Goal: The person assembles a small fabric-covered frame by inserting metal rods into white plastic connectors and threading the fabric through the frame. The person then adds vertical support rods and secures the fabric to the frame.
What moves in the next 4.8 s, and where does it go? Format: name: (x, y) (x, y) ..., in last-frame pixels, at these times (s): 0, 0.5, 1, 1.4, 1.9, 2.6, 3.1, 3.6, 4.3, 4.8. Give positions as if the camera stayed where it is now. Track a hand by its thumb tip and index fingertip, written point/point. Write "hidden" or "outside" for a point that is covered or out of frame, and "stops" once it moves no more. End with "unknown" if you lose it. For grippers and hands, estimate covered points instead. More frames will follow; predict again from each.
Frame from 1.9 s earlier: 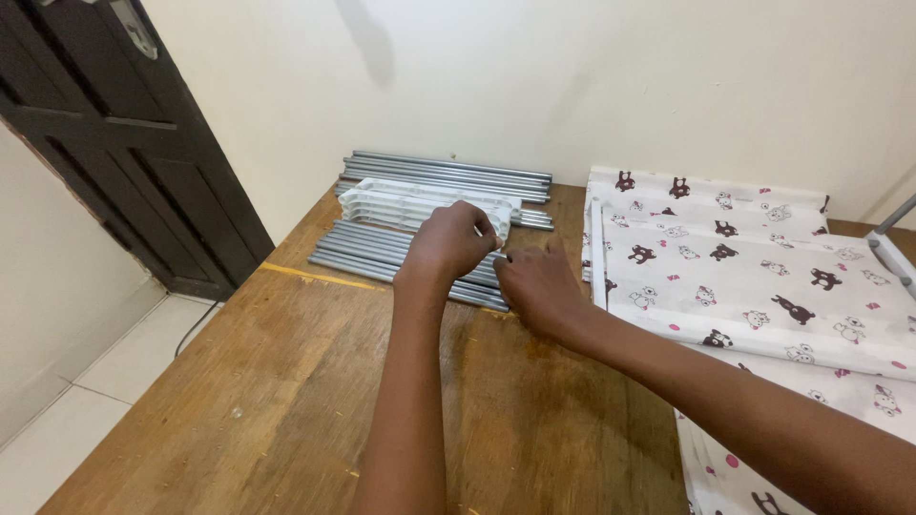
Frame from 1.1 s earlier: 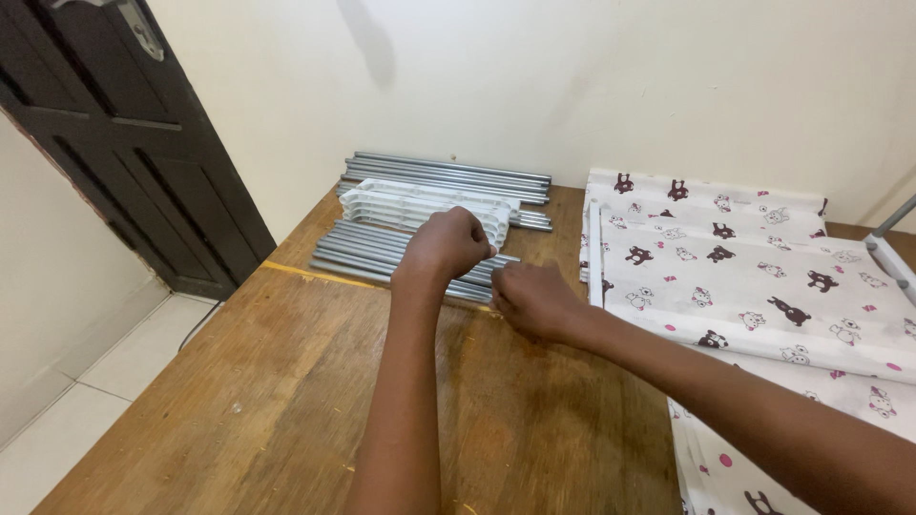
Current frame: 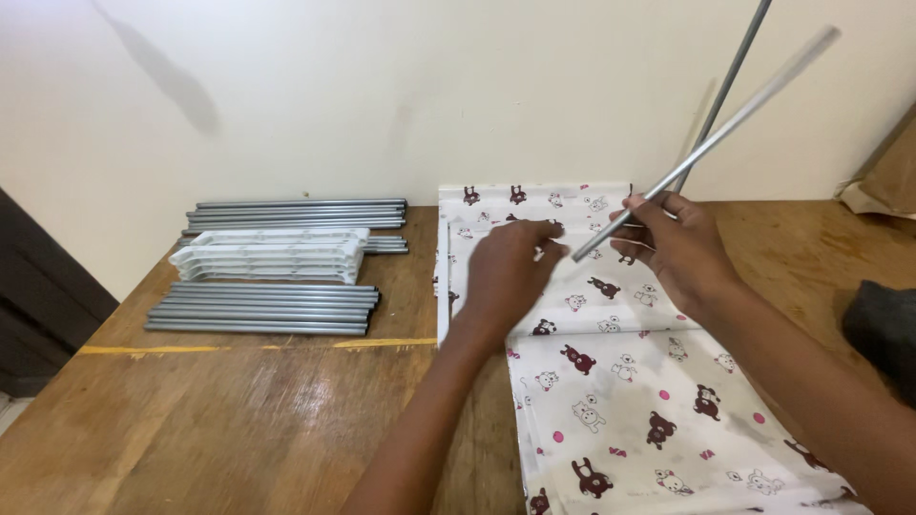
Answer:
grey metal rod: (706, 143) (587, 149) (484, 109) (439, 109) stops
grey metal rod: hidden hidden hidden hidden hidden hidden (250, 290) (286, 245) (757, 155) outside
left hand: (562, 248)/(556, 237) (449, 281)/(451, 262) (450, 280)/(447, 270) (446, 277)/(446, 270) (446, 280)/(447, 274) (359, 260)/(364, 260) (331, 295)/(330, 293) (371, 266)/(351, 282) (717, 257)/(710, 251) (676, 329)/(689, 312)
right hand: (635, 203)/(625, 210) (527, 204)/(526, 201) (458, 176)/(462, 175) (440, 179)/(449, 178) (434, 179)/(445, 183) (402, 235)/(411, 236) (374, 288)/(378, 288) (417, 245)/(422, 253) (740, 226)/(725, 221) (833, 265)/(839, 251)

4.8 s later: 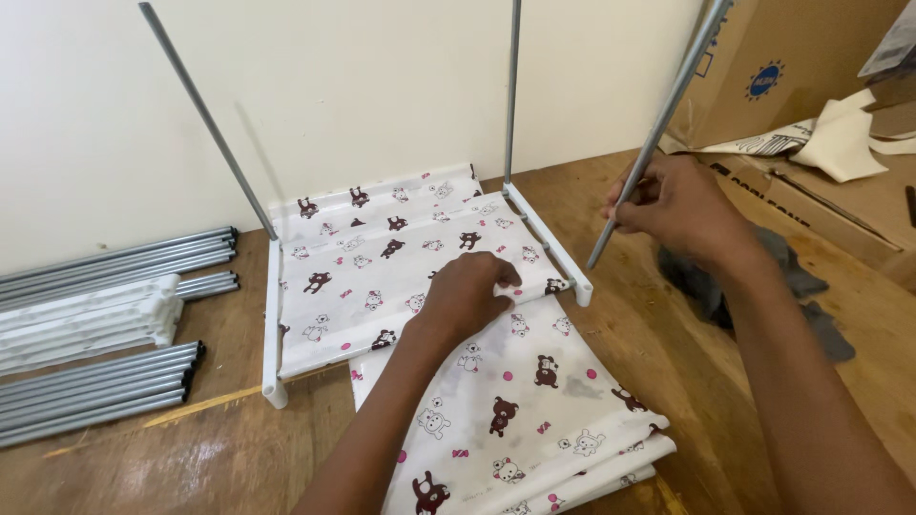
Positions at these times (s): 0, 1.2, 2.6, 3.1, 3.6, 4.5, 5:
grey metal rod: (661, 126) (643, 131) (606, 137) (613, 130) stops
grey metal rod: hidden hidden hidden hidden (34, 384) (94, 199) (193, 197)
left hand: (508, 304)/(516, 284) (540, 270)/(538, 253) (444, 255)/(441, 235) (83, 332)/(92, 323) (66, 365)/(62, 365) (209, 271)/(230, 284) (220, 295)/(208, 283)
right hand: (609, 216)/(614, 202) (593, 219)/(604, 210) (546, 230)/(570, 249) (252, 329)/(249, 321) (179, 340)/(182, 338) (271, 314)/(273, 310) (246, 335)/(242, 332)

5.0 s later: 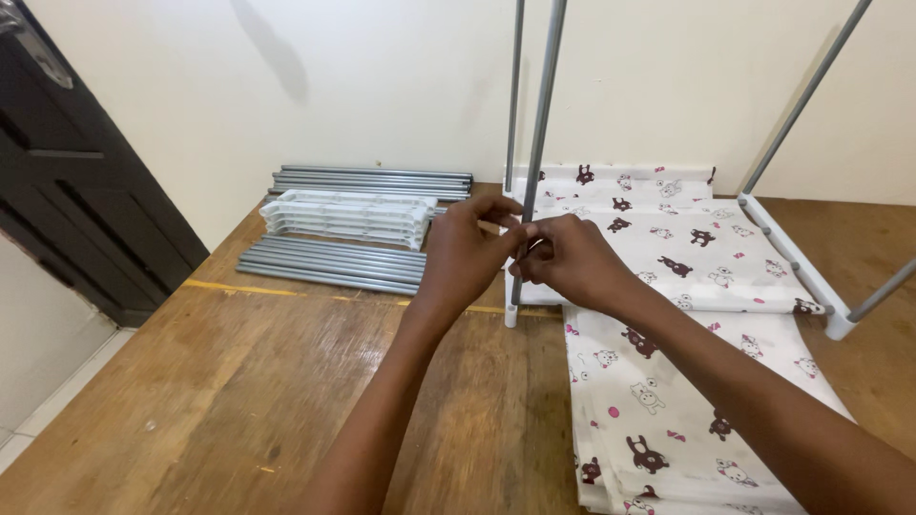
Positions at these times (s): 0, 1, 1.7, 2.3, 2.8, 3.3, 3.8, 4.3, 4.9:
grey metal rod: (538, 143) (525, 162) (535, 164) stops
white bear-print fabric panel: (687, 401) (687, 401) (687, 401) (687, 401) (687, 401) (696, 399) (699, 396) (699, 220) (677, 241)
left hand: (526, 228)/(516, 215) (517, 247)/(516, 231) (532, 305)/(509, 281) (528, 277)/(520, 272) (618, 329)/(613, 304) (712, 403)/(693, 357) (709, 378)/(702, 363) (664, 193)/(670, 204) (601, 207)/(624, 231)
right hand: (522, 268)/(516, 264) (509, 299)/(520, 288) (797, 244)/(834, 275) (869, 268)/(874, 278) (814, 317)/(807, 319) (836, 335)/(827, 321) (841, 311)/(840, 288) (794, 295)/(777, 264) (789, 239)/(785, 229)

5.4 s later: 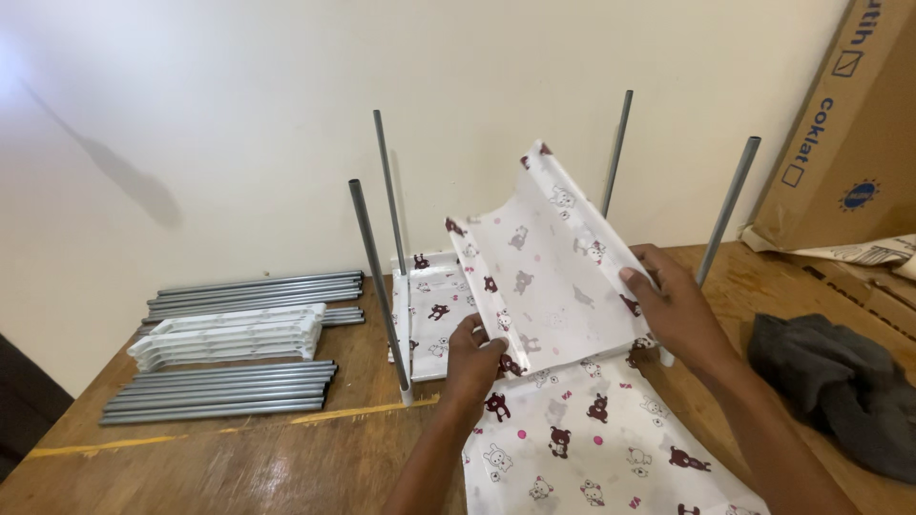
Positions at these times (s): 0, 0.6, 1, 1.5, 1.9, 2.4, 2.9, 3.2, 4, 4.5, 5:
white bear-print fabric panel: (547, 272) (511, 122) (284, 28) (274, 14) (294, 25) (280, 17) (297, 13) (298, 20) (300, 38) (337, 110) (345, 133)
left hand: (504, 342)/(496, 318) (419, 207)/(416, 171) (202, 122)/(181, 76) (228, 155)/(218, 115) (246, 157)/(237, 123) (287, 141)/(289, 135) (336, 143)/(326, 137) (336, 144)/(325, 145) (337, 179)/(326, 181) (346, 223)/(331, 227) (343, 190)/(330, 205)
right hand: (622, 270)/(617, 262) (575, 206)/(585, 177) (396, 89)/(408, 76) (353, 81)/(359, 78) (359, 90)/(363, 85) (329, 119)/(331, 113) (330, 162)/(323, 132) (339, 167)/(337, 130) (386, 124)/(382, 111) (365, 137)/(364, 135) (369, 139)/(360, 123)

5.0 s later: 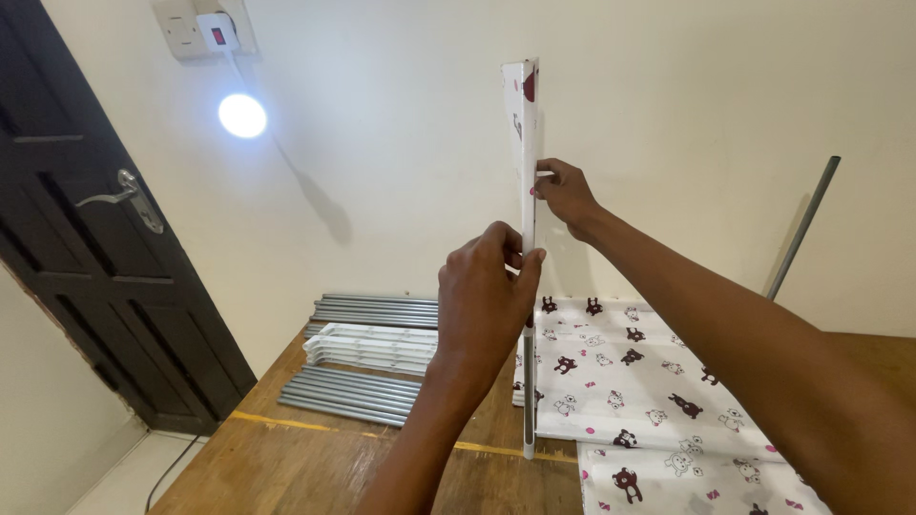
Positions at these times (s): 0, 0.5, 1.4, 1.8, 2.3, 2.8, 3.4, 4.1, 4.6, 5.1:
white bear-print fabric panel: (525, 186) (534, 237) (536, 289) (533, 319) (535, 310) (538, 300) stops
white bear-print fabric panel: (694, 484) (694, 484) (694, 484) (694, 484) (694, 484) (694, 484) outside outside outside (852, 398)
left hand: (538, 252)/(521, 263) (545, 281)/(522, 286) (540, 323)/(519, 325) (541, 354)/(517, 351) (622, 317)/(618, 256) (714, 436)/(719, 434) outside/(653, 467) (695, 492)/(680, 429) (808, 478)/(772, 405) (704, 447)/(674, 390)
right hand: (537, 188)/(530, 172) (537, 201)/(535, 192) (543, 218)/(537, 213) (536, 247)/(537, 246) (680, 294)/(684, 263) (856, 457)/(840, 449) outside/(823, 501) (837, 475)/(831, 465) (802, 410)/(771, 384) (845, 435)/(820, 384)

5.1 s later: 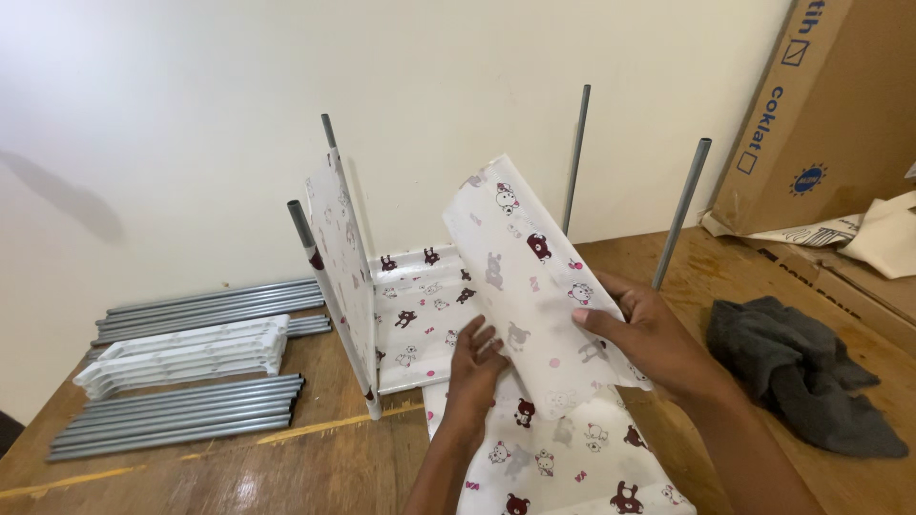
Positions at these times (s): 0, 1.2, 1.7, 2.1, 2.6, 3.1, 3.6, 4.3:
white bear-print fabric panel: (537, 286) (769, 16) outside outside outside outside outside outside
left hand: (505, 358)/(481, 318) (547, 144)/(533, 145) (577, 75)/(566, 70) (576, 73)/(565, 70) (578, 81)/(567, 79) (571, 102)/(566, 95) (598, 67)/(587, 66) (701, 127)/(687, 99)
right hand: (576, 316)/(563, 282) (780, 161)/(758, 171) (771, 22)/outside (745, 33)/outside (757, 40)/outside (710, 99)/(695, 72) (697, 106)/(707, 102) (701, 99)/(709, 96)

